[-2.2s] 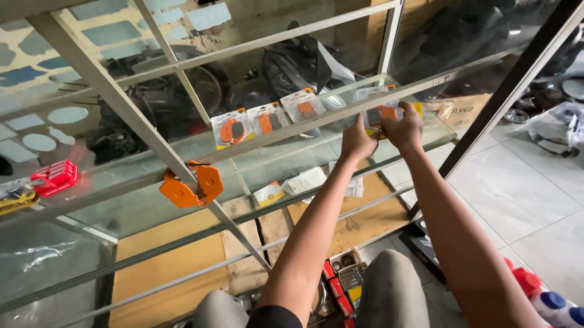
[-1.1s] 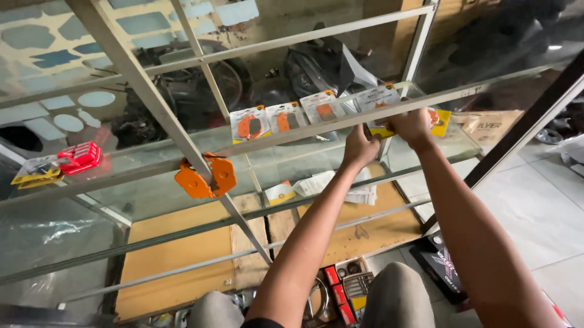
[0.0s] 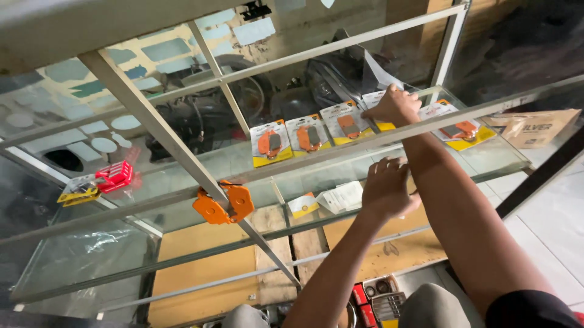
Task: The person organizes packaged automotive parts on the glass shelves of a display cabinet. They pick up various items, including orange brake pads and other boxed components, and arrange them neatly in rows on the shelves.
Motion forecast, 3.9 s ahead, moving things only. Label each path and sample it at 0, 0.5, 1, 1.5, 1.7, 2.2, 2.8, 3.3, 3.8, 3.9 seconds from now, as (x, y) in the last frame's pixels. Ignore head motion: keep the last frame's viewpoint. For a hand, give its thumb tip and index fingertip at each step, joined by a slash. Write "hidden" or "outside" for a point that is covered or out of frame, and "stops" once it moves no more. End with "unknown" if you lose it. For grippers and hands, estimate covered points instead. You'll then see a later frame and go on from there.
orange brake pad pack: (456, 127) (456, 127) (442, 127) (450, 134) (463, 143) (472, 147) (443, 122) (391, 109) stops
left hand: (423, 190)/(410, 162) (421, 193)/(410, 167) (422, 188)/(409, 168) (421, 187)/(409, 169) (423, 188)/(410, 170) (424, 185)/(411, 168) (418, 149)/(414, 150) (391, 136)/(396, 145) (391, 140)/(395, 145) (399, 166)/(401, 169)
right hand: (364, 115)/(395, 89) (361, 115)/(390, 90) (403, 117)/(429, 102) (438, 149)/(463, 141) (441, 153)/(463, 142) (451, 156)/(505, 127) (446, 150)/(447, 126) (418, 115)/(421, 109) (430, 119)/(440, 108) (439, 190)/(441, 185)

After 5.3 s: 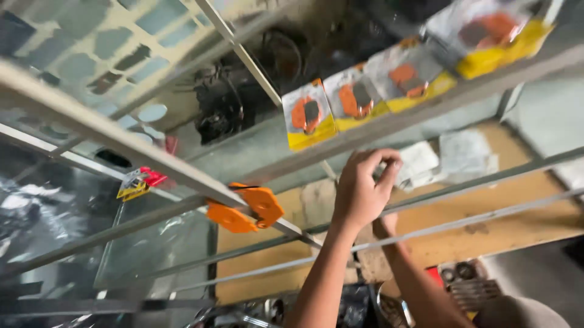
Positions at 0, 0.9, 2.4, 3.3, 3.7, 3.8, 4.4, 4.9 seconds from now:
small yellow and white pack with black part: hidden (396, 229) (416, 308) (416, 158) (435, 203) (421, 243) (152, 214) (130, 187)
left hand: (400, 163)/(397, 159) (400, 183)/(395, 181) (395, 167)/(392, 165) (375, 184)/(382, 190) (367, 237)/(374, 238) (354, 298)/(351, 285) (87, 281)/(86, 275) (100, 205)/(106, 206)
right hand: (382, 193)/(378, 187) (424, 243)/(417, 241) (417, 321)/(414, 289) (444, 196)/(442, 172) (453, 221)/(441, 209) (447, 278)/(424, 250) (134, 230)/(134, 222) (108, 202)/(112, 197)

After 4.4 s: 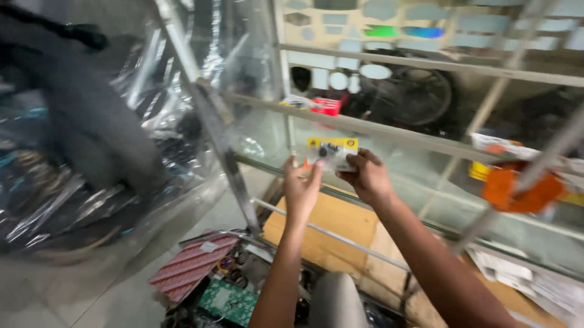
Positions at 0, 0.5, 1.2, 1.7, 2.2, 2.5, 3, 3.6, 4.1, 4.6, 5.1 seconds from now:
small yellow and white pack with black part: (331, 154) (293, 123) (298, 100) (297, 114) (303, 107) (301, 109) (308, 115) (302, 110) (303, 112) (305, 115) (309, 114)
left hand: (318, 164)/(308, 159) (290, 122)/(291, 126) (294, 102)/(292, 109) (284, 110)/(284, 115) (277, 118)/(276, 120) (293, 118)/(292, 116) (301, 108)/(302, 103) (294, 123)/(299, 113) (298, 128)/(297, 117) (299, 127)/(301, 116) (299, 118)/(300, 113)
right hand: (352, 156)/(348, 151) (306, 125)/(307, 124) (301, 122)/(302, 130) (308, 149)/(305, 150) (319, 152)/(315, 152) (314, 162)/(313, 159) (322, 166)/(317, 165) (325, 165)/(320, 166) (323, 171)/(318, 171) stops

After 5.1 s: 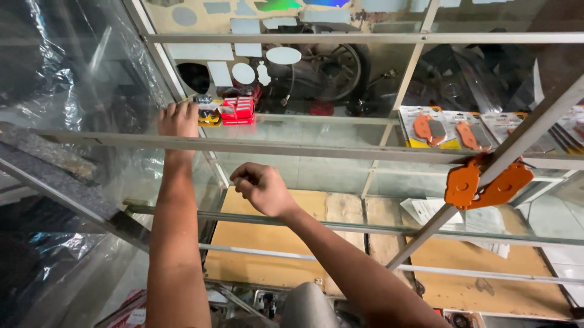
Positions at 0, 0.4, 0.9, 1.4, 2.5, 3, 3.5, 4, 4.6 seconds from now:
small yellow and white pack with black part: (204, 104) (201, 104) (201, 105) (199, 103) (187, 113) (207, 136) (192, 96) (171, 89) (188, 91)
left hand: (194, 112)/(193, 105) (193, 117)/(190, 114) (191, 117)/(187, 110) (193, 115)/(188, 107) (168, 104)/(155, 94) (202, 111)/(199, 101) (163, 94)/(180, 110) (170, 98)/(172, 97) (188, 93)/(192, 101)
right hand: (240, 180)/(234, 179) (239, 178)/(234, 177) (240, 177)/(234, 177) (233, 181)/(229, 179) (234, 180)/(230, 180) (229, 154)/(238, 150) (225, 116)/(222, 112) (218, 101)/(215, 116) (213, 107)/(211, 119)

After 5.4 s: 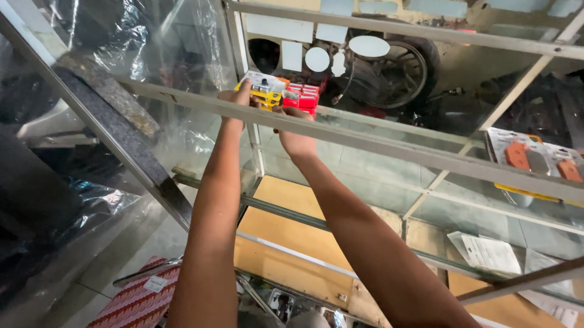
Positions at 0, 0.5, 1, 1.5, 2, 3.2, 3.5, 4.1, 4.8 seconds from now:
small yellow and white pack with black part: (263, 87) (296, 113) stops
orange brake pad pack: hidden hidden hidden (578, 305) (574, 308) outside outside outside outside
left hand: (248, 79)/(252, 95) (268, 109)/(254, 104) (448, 246)/(440, 235) (476, 260)/(464, 247) (489, 273)/(474, 257) outside outside outside outside/(570, 309)
right hand: (276, 108)/(274, 118) (292, 138)/(289, 131) outside (537, 324)/(578, 298) (552, 321)/(565, 304) outside outside outside outside

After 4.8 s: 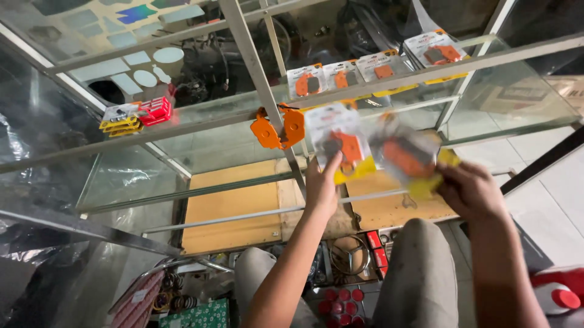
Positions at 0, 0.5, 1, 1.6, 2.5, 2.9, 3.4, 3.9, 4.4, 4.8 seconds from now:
orange brake pad pack: (411, 157) (340, 83) (341, 79) stops
orange brake pad pack: (339, 143) (333, 127) (327, 129) (320, 123) (325, 120) (328, 125) (346, 127) (437, 91) (434, 66) (437, 60)
left hand: (339, 157)/(337, 150) (336, 141)/(333, 144) (325, 133)/(322, 131) (320, 133)/(311, 127) (324, 132)/(308, 125) (327, 134)/(322, 127) (340, 135)/(338, 124) (349, 133)/(349, 129) (364, 136)/(359, 137) (359, 133)/(356, 137)
right hand: (451, 174)/(448, 187) (350, 83)/(353, 82) (350, 88)/(351, 99) (351, 94)/(355, 97) (374, 101)/(380, 83) (376, 99)/(381, 81) (370, 129)/(367, 121) (442, 112)/(457, 92) (451, 61)/(460, 54) (461, 55)/(473, 56)

